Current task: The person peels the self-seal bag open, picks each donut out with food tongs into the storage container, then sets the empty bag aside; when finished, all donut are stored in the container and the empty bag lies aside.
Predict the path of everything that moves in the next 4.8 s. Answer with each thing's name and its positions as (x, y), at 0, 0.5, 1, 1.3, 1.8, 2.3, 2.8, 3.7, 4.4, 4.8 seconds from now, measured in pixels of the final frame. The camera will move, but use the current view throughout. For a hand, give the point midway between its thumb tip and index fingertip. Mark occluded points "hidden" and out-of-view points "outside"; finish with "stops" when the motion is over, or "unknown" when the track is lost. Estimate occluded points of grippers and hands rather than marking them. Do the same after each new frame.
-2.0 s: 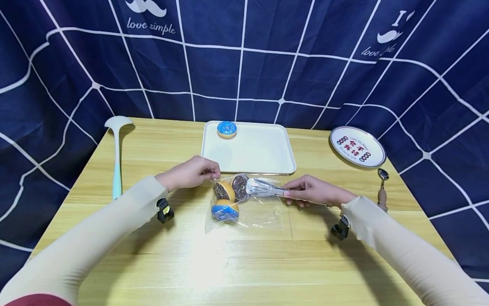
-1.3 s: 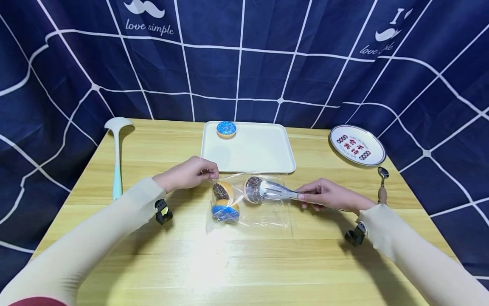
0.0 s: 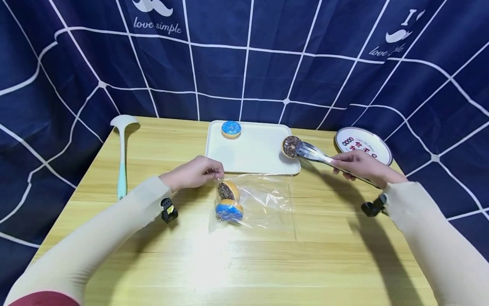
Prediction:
metal food tongs: (333, 162) (304, 144) (299, 145) (297, 144) (297, 139) (320, 145) (337, 193) (285, 201) (272, 198) (274, 197)
chocolate sprinkle donut: (291, 147) (271, 132) (266, 133) stops
right hand: (339, 165) (309, 146) (303, 145) (303, 145) (304, 141) (327, 148) (343, 194) (294, 205) (283, 207) (284, 203)

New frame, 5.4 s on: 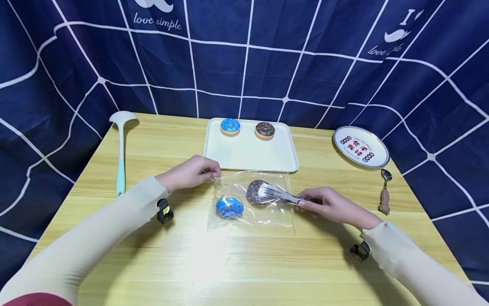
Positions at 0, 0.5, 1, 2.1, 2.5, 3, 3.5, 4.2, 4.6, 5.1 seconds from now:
metal food tongs: (296, 201) (325, 206) (341, 189) (262, 157) (260, 156) (258, 150) (258, 145) (300, 160) (329, 183) (321, 198)
chocolate sprinkle donut: (258, 192) (286, 193) (300, 170) (229, 150) stops
right hand: (306, 206) (335, 211) (348, 194) (271, 161) (269, 159) (267, 154) (267, 147) (311, 164) (340, 185) (331, 202)

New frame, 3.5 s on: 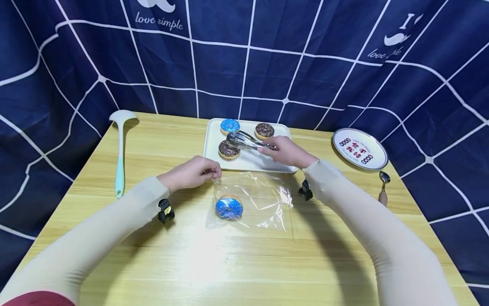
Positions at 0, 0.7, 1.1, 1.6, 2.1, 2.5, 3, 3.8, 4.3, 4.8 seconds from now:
metal food tongs: (258, 145) (300, 161) (328, 184) (320, 199) (296, 200) (280, 202) (273, 203) (302, 205) (337, 202) (317, 175)
blue frosted donut: (228, 208) (228, 208) (228, 208) (228, 208) (228, 208) (228, 208) (230, 205) (258, 202) (291, 189) (280, 155)
right hand: (267, 148) (310, 165) (339, 186) (330, 203) (305, 202) (289, 205) (282, 208) (312, 210) (345, 205) (324, 178)

